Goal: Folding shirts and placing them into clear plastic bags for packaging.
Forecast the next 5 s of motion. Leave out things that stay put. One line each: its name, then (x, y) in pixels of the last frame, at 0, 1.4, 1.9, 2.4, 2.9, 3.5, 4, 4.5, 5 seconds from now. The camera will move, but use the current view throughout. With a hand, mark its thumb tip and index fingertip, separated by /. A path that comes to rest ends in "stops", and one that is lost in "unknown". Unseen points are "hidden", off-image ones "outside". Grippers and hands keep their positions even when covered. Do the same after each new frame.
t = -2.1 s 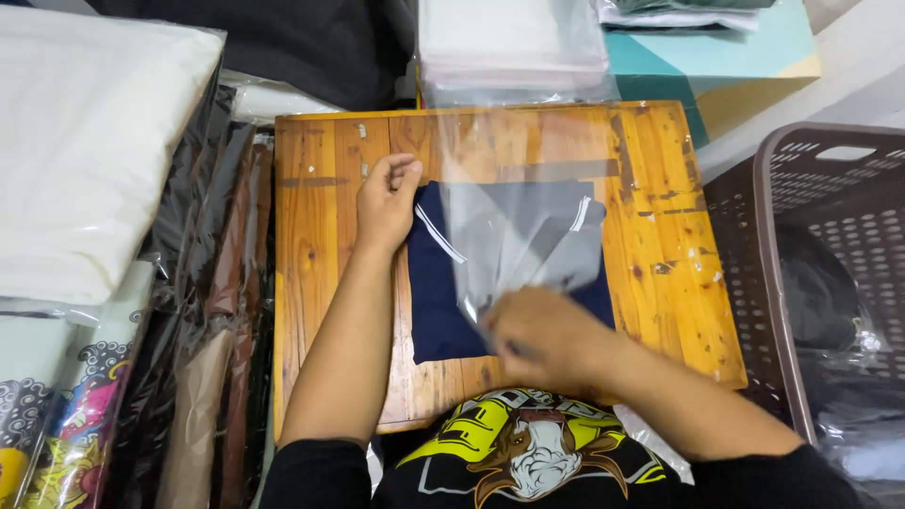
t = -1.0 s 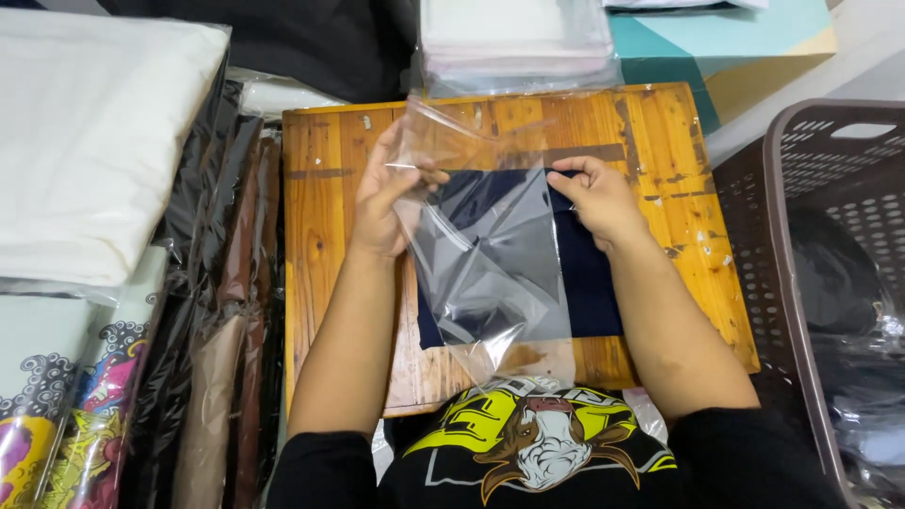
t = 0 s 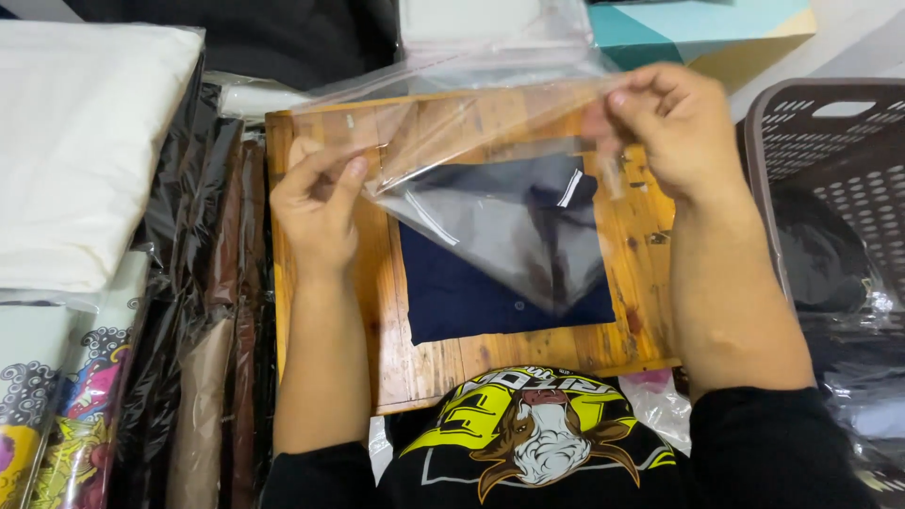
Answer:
clear plastic bag: (488, 170) (494, 138) (504, 175) (499, 181) (496, 173) (491, 168) (496, 167) (481, 148) (427, 142)
left hand: (360, 160)/(356, 150) (411, 182)/(440, 204) (433, 270)/(434, 230) (426, 255)/(427, 233) (445, 265)/(429, 227) (434, 241)/(435, 233) (452, 255)/(437, 234) (449, 253)/(408, 199) (427, 235)/(360, 181)
right hand: (613, 96)/(611, 101) (652, 164)/(610, 164) (598, 233)/(591, 217) (599, 239)/(605, 209) (575, 234)/(594, 183) (586, 210)/(590, 187) (580, 212)/(592, 186) (578, 217)/(641, 170) (567, 206)/(582, 201)

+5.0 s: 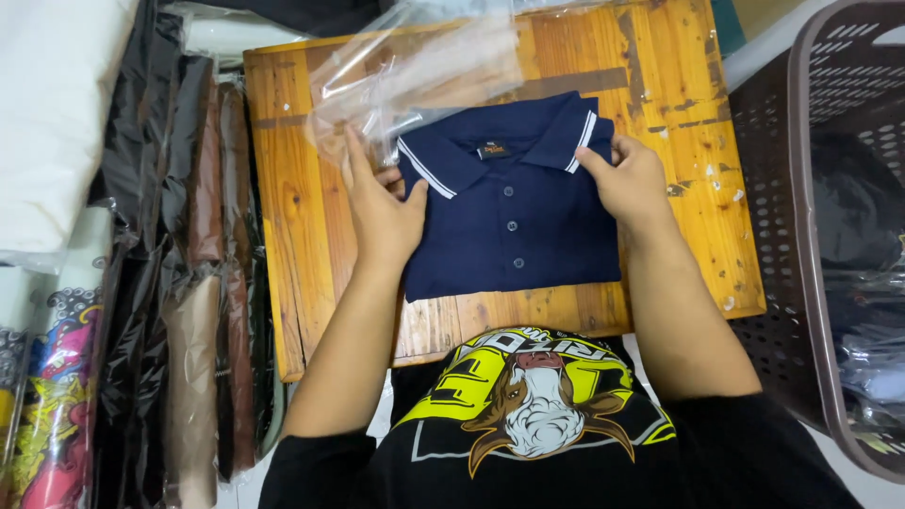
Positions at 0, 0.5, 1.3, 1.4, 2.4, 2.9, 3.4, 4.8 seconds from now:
navy polo shirt: (509, 199) (509, 199) (532, 187) (533, 189) (530, 187) (532, 186) (514, 214) (545, 197)
clear plastic bag: (417, 81) (412, 73) (420, 69) (421, 71) (411, 74) (416, 62) (421, 52) (415, 75)
left hand: (420, 188)/(344, 127) (422, 178)/(354, 127) (445, 184)/(370, 114) (443, 187)/(367, 113) (429, 171)/(368, 117) (431, 173)/(397, 101) (437, 156)/(406, 72) (423, 166)/(388, 127)
right hand: (575, 154)/(593, 149) (569, 157)/(602, 133) (582, 114)/(602, 83) (583, 114)/(603, 82) (583, 119)/(603, 88) (581, 121)/(597, 92) (539, 157)/(516, 137) (547, 169)/(557, 129)

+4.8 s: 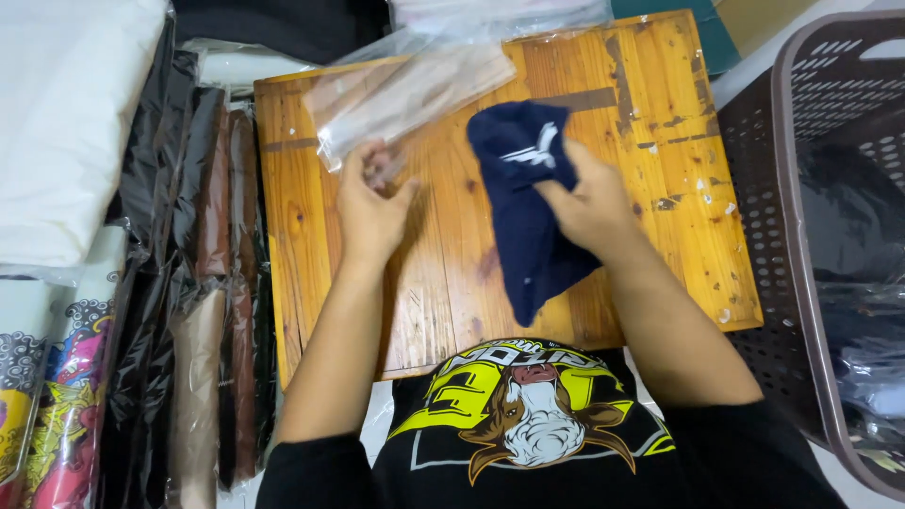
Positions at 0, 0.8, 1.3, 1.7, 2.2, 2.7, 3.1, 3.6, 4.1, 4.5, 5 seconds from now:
navy polo shirt: (534, 209) (632, 216) (615, 236) (574, 243) (514, 243) (497, 230) (491, 246) (477, 246) (464, 233) (457, 222) (466, 215)
clear plastic bag: (410, 96) (448, 136) (449, 136) (466, 117) (457, 115) (460, 107) (457, 110) (447, 112) (440, 117) (431, 115) (434, 112)
left hand: (419, 181)/(385, 145) (449, 238)/(446, 240) (446, 227)/(457, 220) (460, 209)/(458, 177) (445, 203)/(437, 165) (423, 199)/(437, 166) (403, 194)/(421, 174) (410, 183)/(414, 168) (434, 203)/(443, 200) (440, 211)/(449, 211) (431, 205)/(442, 205)
right hand: (537, 183)/(545, 145) (648, 185)/(646, 165) (622, 198)/(622, 179) (575, 206)/(570, 180) (504, 208)/(506, 169) (496, 190)/(504, 153) (482, 200)/(487, 159) (469, 203)/(460, 148) (454, 184)/(462, 130) (453, 173)/(462, 112) (498, 163)/(512, 111)

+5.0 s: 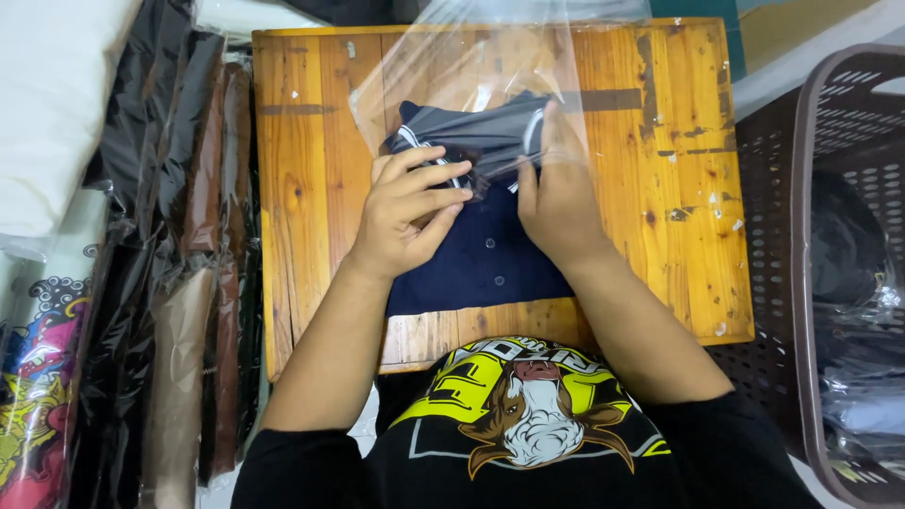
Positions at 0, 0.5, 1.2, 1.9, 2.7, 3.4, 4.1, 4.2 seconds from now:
navy polo shirt: (484, 209) (489, 208) (490, 210) (488, 207) (495, 206) (502, 227) (504, 249) (504, 252)
clear plastic bag: (474, 96) (478, 97) (472, 101) (477, 103) (498, 113) (515, 136) (524, 155) (523, 159)
left hand: (458, 198)/(470, 199) (456, 202)/(469, 207) (456, 199)/(467, 207) (383, 146)/(365, 154) (435, 219)/(381, 125) (462, 213)/(434, 154) (455, 223)/(440, 185) (450, 233)/(433, 195)
right hand: (525, 157)/(548, 104) (545, 155)/(550, 106) (510, 209)/(513, 158) (588, 114)/(605, 92) (582, 140)/(587, 115) (587, 186)/(589, 149) (582, 240)/(594, 204) (580, 250)/(592, 210)

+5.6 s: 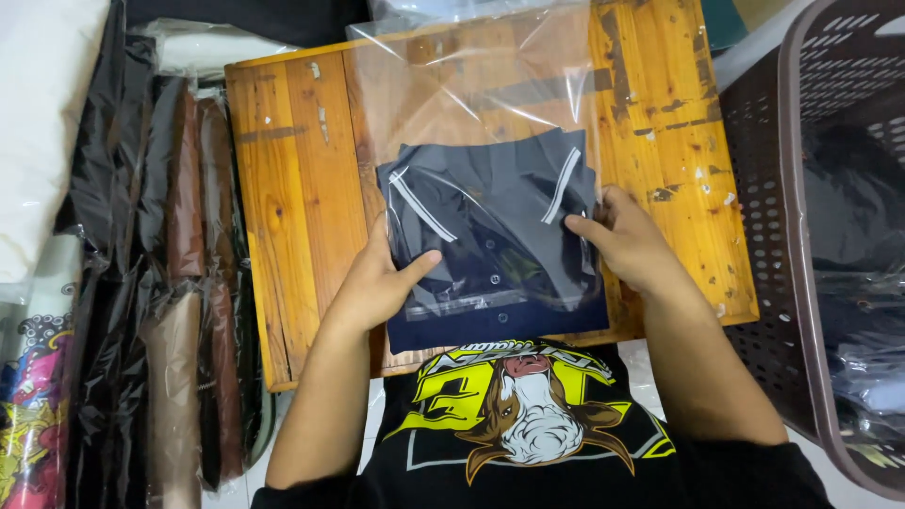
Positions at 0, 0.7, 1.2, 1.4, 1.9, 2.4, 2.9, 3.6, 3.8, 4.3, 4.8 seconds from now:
navy polo shirt: (493, 239) (494, 260) (491, 238) (484, 204) (484, 199) (481, 180) (472, 171) (499, 195) (499, 201) (498, 186) (488, 188)
clear plastic bag: (481, 170) (488, 212) (485, 208) (477, 171) (478, 171) (475, 150) (465, 153) (491, 167) (493, 173) (492, 166) (487, 161)
left hand: (440, 248)/(404, 205) (443, 303)/(408, 260) (434, 295)/(406, 260) (432, 248)/(408, 229) (430, 330)/(380, 221) (425, 276)/(368, 207) (429, 279)/(381, 205) (455, 299)/(410, 231) (451, 287)/(418, 228) (441, 274)/(375, 234) (477, 278)/(478, 265)
right hand: (566, 210)/(580, 209) (564, 267)/(588, 244) (596, 253)/(600, 226) (602, 213)/(599, 185) (549, 311)/(575, 208) (553, 256)/(581, 205) (561, 250)/(561, 228) (530, 327)/(538, 312) (497, 337)/(489, 312) (485, 284)/(480, 224) (486, 284)/(466, 228)

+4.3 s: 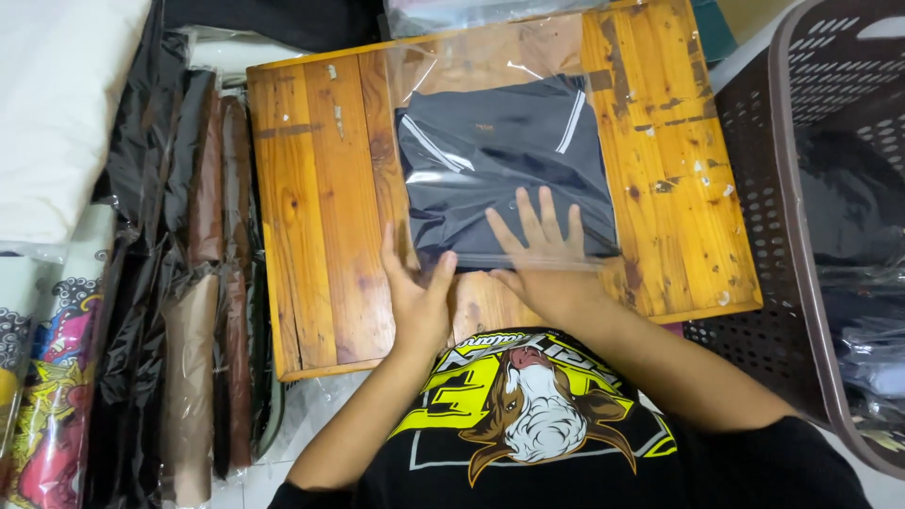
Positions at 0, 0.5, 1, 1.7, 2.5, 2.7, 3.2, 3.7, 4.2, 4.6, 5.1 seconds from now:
navy polo shirt: (506, 175) (496, 179) (498, 169) (498, 162) (494, 144) (493, 143) (489, 139) (487, 138) (487, 123) stops
clear plastic bag: (502, 151) (494, 154) (494, 157) (495, 154) (492, 146) (490, 145) stops
left hand: (453, 255)/(389, 219) (485, 268)/(486, 255) (476, 265)/(465, 248) (474, 270)/(434, 243) (539, 266)/(560, 240) (533, 266)/(545, 228) (537, 323)/(520, 269) (537, 326)/(510, 266) (527, 301)/(516, 274) (520, 255)/(522, 241) (512, 257)/(525, 233)
right hand: (494, 273)/(489, 213) (495, 271)/(475, 216) (476, 287)/(472, 210) (483, 243)/(492, 195) (477, 225)/(470, 189) (485, 212)/(474, 186) (485, 214)/(476, 167) (468, 222)/(464, 171) (467, 206)/(484, 144) stops

